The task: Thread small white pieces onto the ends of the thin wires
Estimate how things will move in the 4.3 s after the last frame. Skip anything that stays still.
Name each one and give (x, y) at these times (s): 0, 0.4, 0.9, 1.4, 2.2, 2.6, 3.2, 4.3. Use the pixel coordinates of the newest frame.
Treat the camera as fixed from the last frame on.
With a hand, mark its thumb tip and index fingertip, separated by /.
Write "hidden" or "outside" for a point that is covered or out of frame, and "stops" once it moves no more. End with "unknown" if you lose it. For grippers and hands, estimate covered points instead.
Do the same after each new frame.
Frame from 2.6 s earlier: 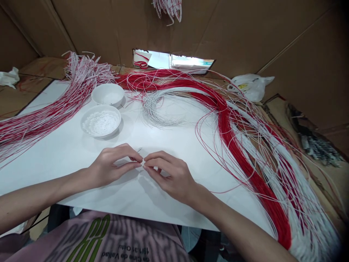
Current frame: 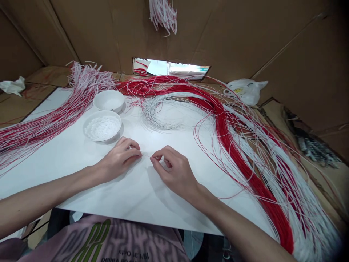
thin red wire: (152, 157) (151, 163) (150, 165) (149, 165) (147, 166) (147, 167) (146, 165) (147, 162)
small white piece: (141, 154) (144, 162) (143, 164) (143, 165) (144, 166) (144, 167) (143, 166) hidden
left hand: (137, 154)/(142, 156) (142, 161)/(143, 160) (142, 164)/(143, 162) (142, 166)/(143, 164) (141, 169)/(144, 164) (140, 169)/(144, 164) (137, 166)/(144, 161) (136, 158)/(138, 154)
right hand: (155, 158)/(153, 161) (154, 167)/(151, 169) (154, 168)/(150, 171) (154, 169)/(150, 172) (151, 170)/(146, 173) (151, 171)/(146, 174) (148, 166)/(145, 166) (150, 163)/(150, 165)

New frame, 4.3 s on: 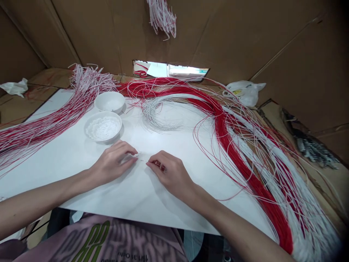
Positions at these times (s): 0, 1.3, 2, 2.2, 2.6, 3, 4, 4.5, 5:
small white piece: (137, 156) (142, 161) (142, 164) (142, 164) (143, 166) (144, 166) (144, 168) hidden hidden
left hand: (136, 158)/(138, 155) (141, 162)/(141, 158) (142, 165)/(140, 162) (141, 165)/(140, 163) (141, 166)/(140, 163) (142, 166)/(142, 164) (140, 168)/(145, 169) (137, 162)/(140, 161) (136, 150)/(141, 148)
right hand: (149, 163)/(150, 165) (153, 166)/(150, 170) (152, 169)/(149, 173) (152, 169)/(149, 172) (152, 169)/(149, 173) (150, 170)/(147, 173) (147, 169)/(144, 168) (156, 167)/(146, 162) (154, 159)/(152, 162)

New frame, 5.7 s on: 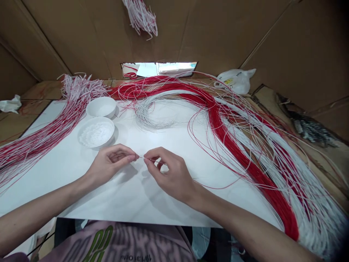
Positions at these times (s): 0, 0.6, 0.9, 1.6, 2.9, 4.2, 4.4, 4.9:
thin red wire: (145, 157) (143, 165) (142, 166) (142, 167) (141, 167) (144, 161) (144, 164) (146, 158)
small white piece: (137, 156) (137, 165) (136, 166) (136, 166) (138, 168) hidden hidden hidden
left hand: (136, 157)/(134, 155) (135, 166)/(135, 163) (135, 166)/(134, 163) (135, 167)/(134, 165) (133, 172)/(137, 166) (132, 163)/(134, 160) (135, 164)/(137, 158) (132, 155)/(136, 156)
right hand: (148, 160)/(146, 161) (146, 167)/(143, 170) (147, 168)/(142, 171) (146, 169)/(141, 173) (144, 170)/(140, 173) (154, 166)/(146, 162) (145, 164)/(143, 167) (151, 159)/(149, 161)

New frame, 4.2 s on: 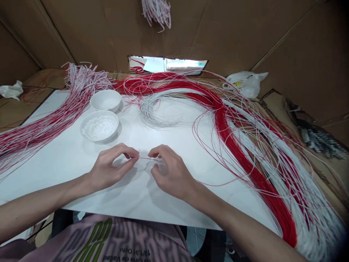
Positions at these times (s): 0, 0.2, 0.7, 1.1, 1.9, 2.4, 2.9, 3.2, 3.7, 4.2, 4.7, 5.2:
thin red wire: (147, 158) (147, 161) (150, 155) (148, 156) (147, 162) (147, 162) (147, 163) (147, 163) (145, 165) (144, 164) (144, 163) (148, 161)
small white piece: hidden hidden (138, 152) (139, 154) (141, 161) (141, 162) (141, 163) (141, 163) (142, 166) (141, 164) (141, 164) hidden
left hand: (135, 159)/(137, 156) (138, 161)/(140, 154) (135, 152)/(138, 152) (138, 155)/(138, 154) (139, 163)/(139, 159) (139, 163)/(139, 159) (139, 164)/(140, 160) (139, 164)/(139, 161) (140, 167)/(140, 164) (140, 165)/(141, 164) (137, 165)/(144, 165) (136, 163)/(141, 163)
right hand: (157, 164)/(150, 159) (148, 162)/(146, 164) (154, 157)/(152, 159) (152, 159)/(149, 159) (152, 166)/(149, 170) (152, 167)/(149, 170) (151, 167)/(149, 170) (152, 167)/(148, 171) (149, 169)/(145, 171) (146, 165)/(142, 167) (146, 165)/(143, 165) (152, 162)/(150, 164)

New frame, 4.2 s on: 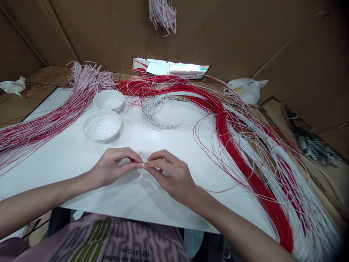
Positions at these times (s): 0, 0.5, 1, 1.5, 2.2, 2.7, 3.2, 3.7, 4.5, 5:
thin red wire: (146, 165) (145, 164) (149, 162) (147, 161) (150, 156) (151, 159) (151, 162) (150, 162) stops
small white piece: hidden hidden hidden hidden (142, 150) (143, 156) (143, 160) (142, 160) (143, 162) (144, 163)
left hand: (141, 166)/(143, 164) (139, 166)/(145, 166) (137, 163)/(143, 163) (140, 161)/(144, 159) (139, 149)/(142, 150) (141, 156)/(142, 156) (142, 160)/(142, 159) (141, 160)/(142, 160) (142, 163)/(143, 161) (143, 163)/(145, 161)
right hand: (149, 166)/(144, 168) (148, 166)/(144, 166) (154, 163)/(152, 165) (148, 163)/(147, 165) (154, 158)/(152, 160) (155, 163)/(152, 164) (155, 166)/(151, 168) (155, 166)/(150, 168) (152, 166)/(149, 170) (152, 167)/(148, 170)

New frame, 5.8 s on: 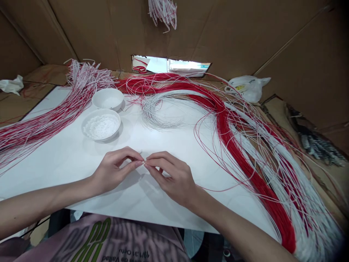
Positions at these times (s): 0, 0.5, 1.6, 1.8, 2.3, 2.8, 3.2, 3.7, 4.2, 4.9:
thin red wire: (146, 163) (145, 163) (152, 154) (152, 155) (150, 158) (163, 140) (164, 140) (161, 142) (153, 161) (151, 163)
small white piece: hidden hidden hidden hidden hidden hidden hidden (164, 190) (145, 158) (144, 160)
left hand: (140, 163)/(144, 161) (140, 164)/(144, 164) (140, 149)/(146, 148) (140, 149)/(145, 150) (143, 155)/(142, 155) (149, 175)/(158, 174) (163, 198)/(171, 197) (161, 190)/(166, 193) (143, 159)/(143, 157) (144, 161)/(145, 159)
right hand: (150, 165)/(145, 167) (149, 164)/(145, 166) (155, 155)/(152, 157) (155, 155)/(154, 158) (155, 161)/(151, 161) (166, 141)/(165, 144) (166, 141)/(165, 143) (165, 145)/(164, 147) (156, 165)/(155, 167) (155, 166)/(152, 169)

